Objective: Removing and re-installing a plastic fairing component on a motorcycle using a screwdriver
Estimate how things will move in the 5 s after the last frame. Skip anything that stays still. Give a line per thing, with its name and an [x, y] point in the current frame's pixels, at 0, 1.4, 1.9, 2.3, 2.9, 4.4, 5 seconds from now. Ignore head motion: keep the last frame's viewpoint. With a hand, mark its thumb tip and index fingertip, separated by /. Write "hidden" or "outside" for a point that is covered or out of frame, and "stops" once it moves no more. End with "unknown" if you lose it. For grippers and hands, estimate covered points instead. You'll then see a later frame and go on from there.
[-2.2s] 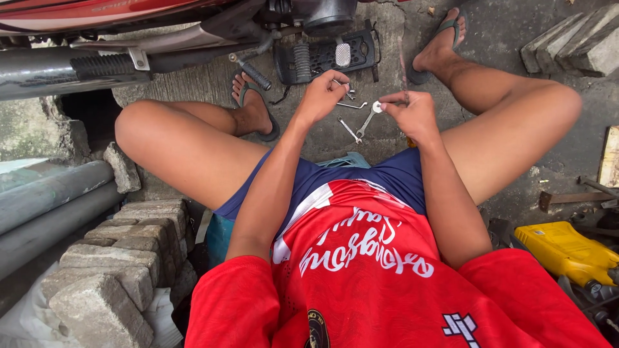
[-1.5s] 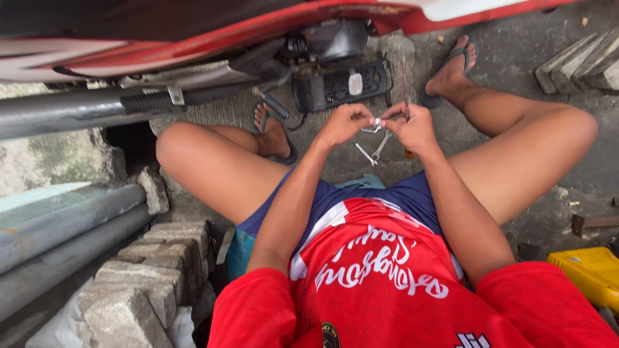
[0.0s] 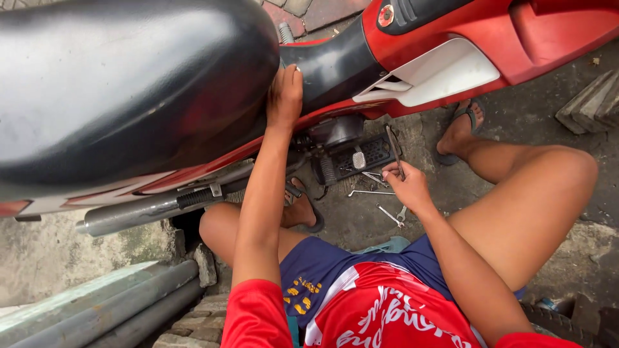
orange-handled screwdriver: [401, 172] [391, 169] [391, 172] [386, 176] [384, 179] [340, 30] [309, 16]
left hand: [290, 75]/[295, 83] [297, 77]/[297, 71] [294, 72]/[299, 66] [289, 74]/[292, 78] [290, 85]/[295, 77] [298, 83]/[293, 73] [301, 90]/[297, 74]
right hand: [387, 174]/[384, 172] [379, 170]/[379, 172] [379, 172]/[378, 172] [377, 175]/[374, 173] [374, 178]/[373, 175] [354, 10]/[354, 3] outside

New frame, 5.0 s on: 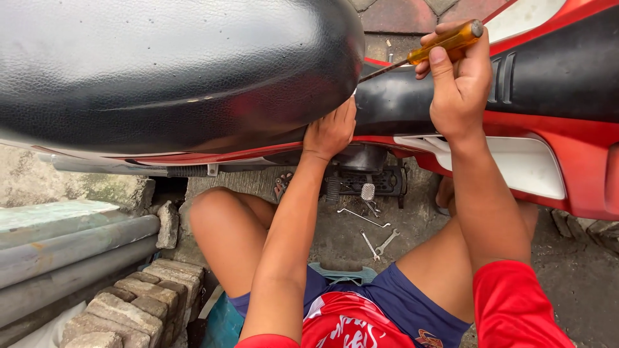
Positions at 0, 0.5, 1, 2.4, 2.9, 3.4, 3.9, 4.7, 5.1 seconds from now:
orange-handled screwdriver: [412, 59] [411, 62] [411, 64] [400, 73] [408, 81] [409, 76] [411, 79] stops
right hand: [440, 46]/[441, 33] [435, 51]/[437, 37] [434, 54]/[483, 4] [433, 59]/[444, 17] [440, 67]/[466, 25] [434, 62]/[448, 42] [437, 61]/[450, 45] [445, 64]/[461, 38] [454, 62]/[463, 36]

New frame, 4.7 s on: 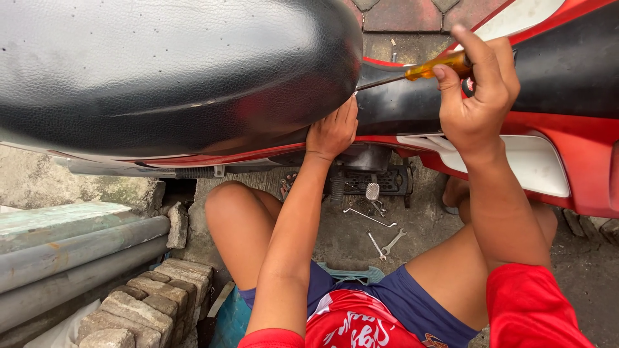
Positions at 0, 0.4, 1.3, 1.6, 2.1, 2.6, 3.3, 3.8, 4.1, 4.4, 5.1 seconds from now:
right hand: [442, 60]/[455, 34] [450, 59]/[458, 33] [439, 63]/[447, 43] [449, 67]/[448, 36] [441, 67]/[448, 37] [436, 63]/[450, 32] [450, 64]/[459, 19] [445, 64]/[452, 31] [444, 60]/[453, 27] [445, 55]/[456, 28] [443, 69]/[464, 18]

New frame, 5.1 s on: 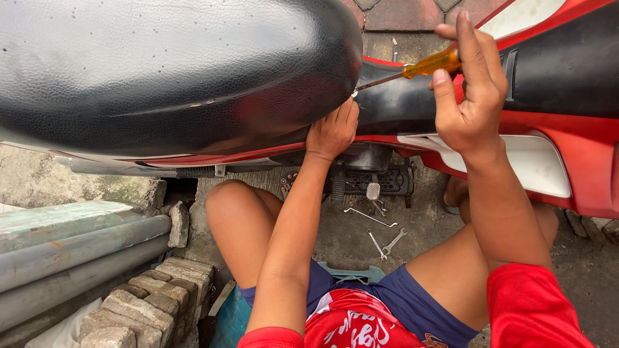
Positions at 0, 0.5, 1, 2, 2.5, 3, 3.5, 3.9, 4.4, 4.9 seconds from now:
orange-handled screwdriver: [407, 72] [406, 70] [405, 73] [398, 77] [398, 72] [394, 70] [398, 60] stops
right hand: [442, 69]/[463, 17] [444, 60]/[451, 22] [436, 62]/[456, 24] [411, 70]/[436, 55] [413, 62]/[436, 40] [406, 65]/[420, 32] [405, 50]/[426, 18] [400, 62]/[411, 44] [391, 57]/[435, 51] [407, 51]/[415, 27]

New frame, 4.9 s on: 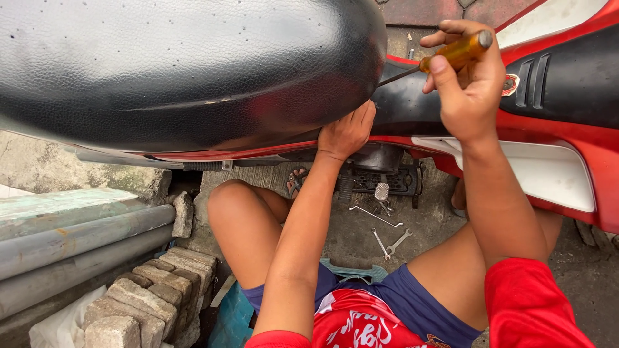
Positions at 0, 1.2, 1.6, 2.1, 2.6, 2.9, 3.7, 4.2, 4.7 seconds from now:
orange-handled screwdriver: [427, 65] [422, 75] [416, 73] [428, 70] [503, 51] [521, 39] [514, 29] [502, 24] outside
left hand: [371, 109]/[369, 104] [370, 107]/[368, 105] [372, 108]/[369, 105] [369, 108]/[368, 105] [359, 113]/[370, 98] [394, 127]/[422, 102] outside outside outside
right hand: [437, 54]/[448, 29] [422, 56]/[460, 65] [435, 68]/[437, 55] [441, 52]/[464, 59] [532, 36]/[547, 33] [558, 20]/[569, 20] outside/[567, 4] outside outside

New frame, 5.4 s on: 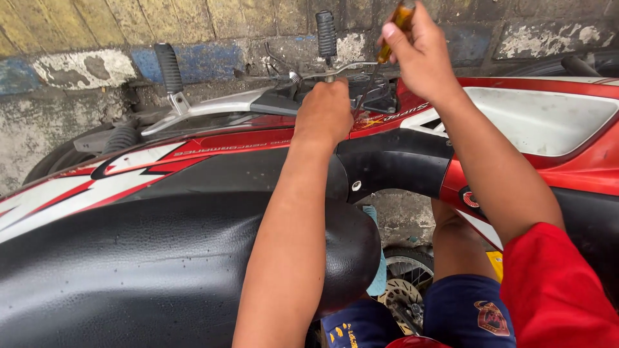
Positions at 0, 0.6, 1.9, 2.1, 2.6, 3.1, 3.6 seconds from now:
orange-handled screwdriver: [384, 56] [418, 25] [415, 44] [412, 47] [397, 56] [395, 45] [393, 47]
left hand: [331, 112]/[341, 101] [355, 89]/[363, 90] [357, 107]/[370, 111] [357, 108]/[370, 116] [365, 109]/[364, 102] [378, 111]/[374, 112] [397, 84]/[387, 84]
right hand: [388, 27]/[388, 25] [461, 2]/[454, 28] [431, 27]/[425, 48] [425, 27]/[420, 47] [410, 28]/[408, 48] [402, 30]/[397, 44] [389, 29]/[385, 30]

